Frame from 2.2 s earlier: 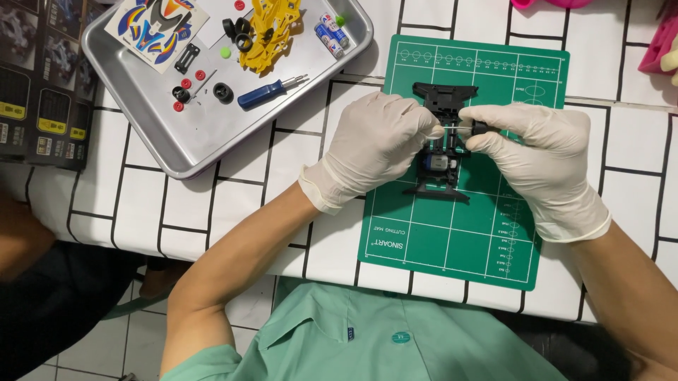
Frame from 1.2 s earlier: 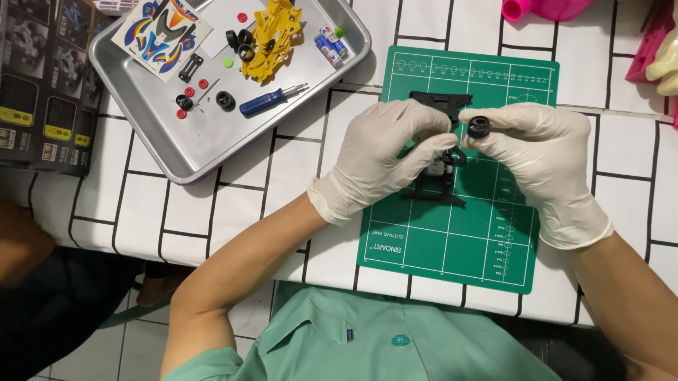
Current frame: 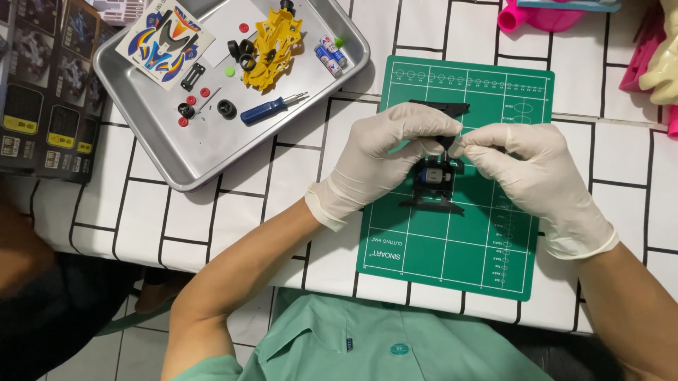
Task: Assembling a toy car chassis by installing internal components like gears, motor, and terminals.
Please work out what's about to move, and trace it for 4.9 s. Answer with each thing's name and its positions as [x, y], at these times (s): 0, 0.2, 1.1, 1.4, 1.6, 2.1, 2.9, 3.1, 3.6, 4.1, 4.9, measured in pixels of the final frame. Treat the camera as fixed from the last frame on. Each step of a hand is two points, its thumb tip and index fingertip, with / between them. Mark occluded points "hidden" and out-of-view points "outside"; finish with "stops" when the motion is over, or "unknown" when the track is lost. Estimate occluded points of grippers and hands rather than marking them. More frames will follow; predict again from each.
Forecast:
black wheel on metal axle: [446, 140] [448, 140] [448, 145] [460, 152] [463, 136] [466, 129] [468, 127] [470, 131] [460, 153] stops
black rubber tire: [247, 62] [247, 62] [247, 62] [247, 62] [247, 62] [254, 54] [266, 39] [360, 67] [449, 149] [453, 150] [454, 155]
left hand: [439, 143]/[453, 126] [444, 145]/[460, 129] [442, 160]/[454, 132] [446, 153]/[466, 133] [436, 138]/[439, 102] [245, 56]/[246, 43] [271, 50]/[272, 43] [358, 77]/[353, 41] [443, 164]/[452, 136] [447, 165]/[457, 138] [447, 175]/[454, 139]
right hand: [468, 148]/[457, 148] [469, 149]/[457, 151] [460, 154]/[451, 158] [464, 149]/[454, 144] [469, 143]/[464, 140] [472, 136]/[465, 137] [473, 134]/[466, 133] [476, 136]/[471, 137] [468, 157]/[465, 154] [463, 160]/[464, 157] [464, 163]/[462, 161]

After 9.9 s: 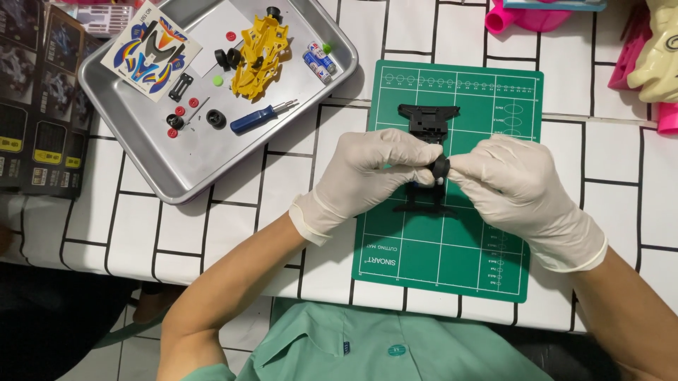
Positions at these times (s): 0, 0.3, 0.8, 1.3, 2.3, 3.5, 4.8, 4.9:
black wheel on metal axle: [441, 167] [439, 166] [440, 167] [441, 169] [440, 153] [440, 166] [439, 151] [439, 150]
black rubber tire: [440, 167] [438, 166] [439, 167] [440, 169] [439, 152] [440, 166] [438, 151] [438, 150]
left hand: [428, 178]/[434, 155] [426, 177]/[429, 160] [428, 180]/[431, 161] [429, 184]/[433, 160] [437, 162]/[435, 153] [429, 168]/[432, 159] [438, 163]/[440, 129] [437, 158]/[444, 127]
right hand: [451, 166]/[450, 164] [449, 164]/[447, 164] [448, 165]/[446, 163] [448, 166]/[444, 163] [446, 153]/[456, 153] [447, 165]/[450, 168] [455, 156]/[442, 156] [458, 155]/[444, 156]

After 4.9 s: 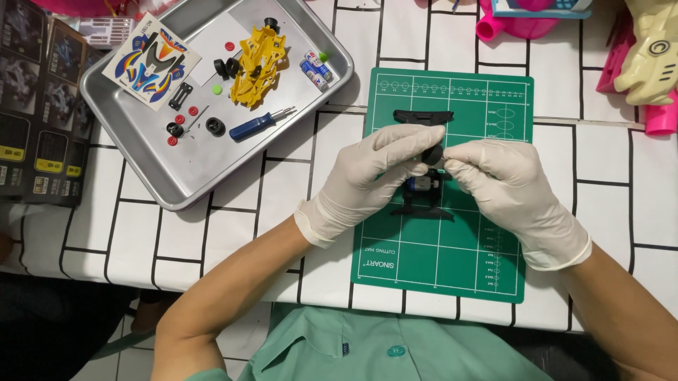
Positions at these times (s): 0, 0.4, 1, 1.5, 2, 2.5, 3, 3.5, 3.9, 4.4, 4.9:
black wheel on metal axle: [433, 155] [436, 160] [434, 157] [434, 166] [435, 160] [430, 147] [430, 156] [422, 140] [420, 152] [432, 151] [438, 162]
black rubber tire: [432, 155] [435, 160] [433, 157] [434, 166] [435, 160] [430, 147] [430, 156] [422, 140] [420, 152] [432, 151] [438, 162]
left hand: [432, 162]/[437, 132] [430, 166]/[438, 139] [431, 164]/[438, 135] [435, 174]/[440, 153] [435, 175]/[438, 144] [429, 160]/[433, 130] [431, 166]/[434, 136] [425, 153]/[424, 118] [433, 157]/[429, 129] [424, 161]/[432, 128] [426, 171]/[424, 135]
right hand: [452, 159]/[439, 160] [446, 161]/[442, 162] [442, 164]/[435, 161] [441, 168]/[436, 170] [443, 165]/[437, 170] [441, 163]/[435, 163] [435, 169]/[433, 175] [444, 153]/[435, 156] [429, 168]/[425, 167] [444, 170]/[456, 134] [434, 170]/[433, 151]

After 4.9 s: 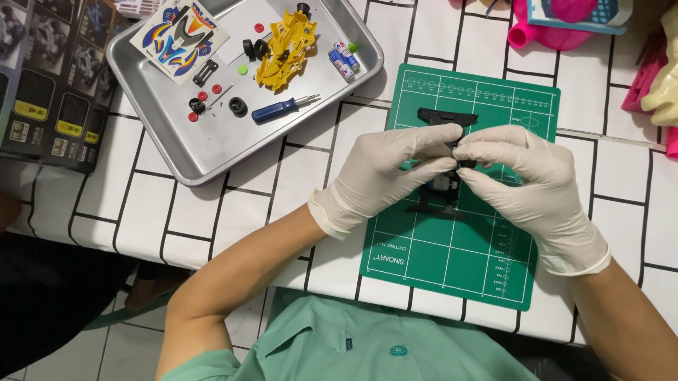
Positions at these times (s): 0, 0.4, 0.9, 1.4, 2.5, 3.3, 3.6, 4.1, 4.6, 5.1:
black toy car chassis with motor: [441, 166] [441, 166] [441, 166] [441, 166] [441, 166] [441, 166] [441, 166] [441, 166] [447, 153] [450, 155]
black wheel on metal axle: [464, 161] [487, 148] [510, 142] hidden hidden hidden hidden hidden hidden hidden
black rubber tire: [464, 161] [487, 148] [510, 142] hidden hidden hidden hidden hidden hidden hidden
left hand: [451, 169]/[454, 132] [400, 100]/[404, 76] [237, 63]/[232, 57] [234, 65]/[246, 56] [440, 178]/[464, 184] [451, 178]/[449, 188] [457, 175]/[447, 191] [453, 192]/[453, 183] [449, 205]/[450, 187] [449, 201]/[451, 190]
right hand: [458, 169]/[461, 150] [473, 152]/[482, 144] [492, 140]/[494, 143] [494, 161]/[492, 158] [500, 192]/[496, 188] [495, 195]/[491, 191] [495, 197]/[491, 191] [495, 196]/[488, 192] stops

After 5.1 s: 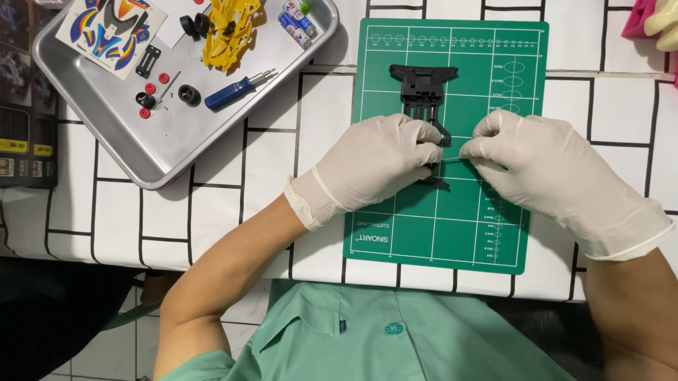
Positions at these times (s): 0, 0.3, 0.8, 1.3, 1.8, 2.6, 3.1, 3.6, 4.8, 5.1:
black toy car chassis with motor: [422, 121] [422, 121] [420, 125] [418, 126] [419, 112] [419, 106] [423, 102] stops
left hand: [430, 170]/[430, 158] [429, 170]/[431, 158] [428, 150]/[391, 112] [423, 167]/[394, 101] [424, 156]/[398, 114] [424, 148]/[421, 86] [423, 140]/[401, 68] [423, 143]/[407, 67] stops
right hand: [475, 157]/[469, 156] [476, 160]/[469, 159] [464, 160]/[462, 155] [462, 160]/[459, 157] [468, 152]/[460, 149] [471, 141]/[463, 143] [464, 147]/[448, 144] [457, 151]/[444, 147] [453, 153]/[438, 155] [452, 149]/[436, 162]

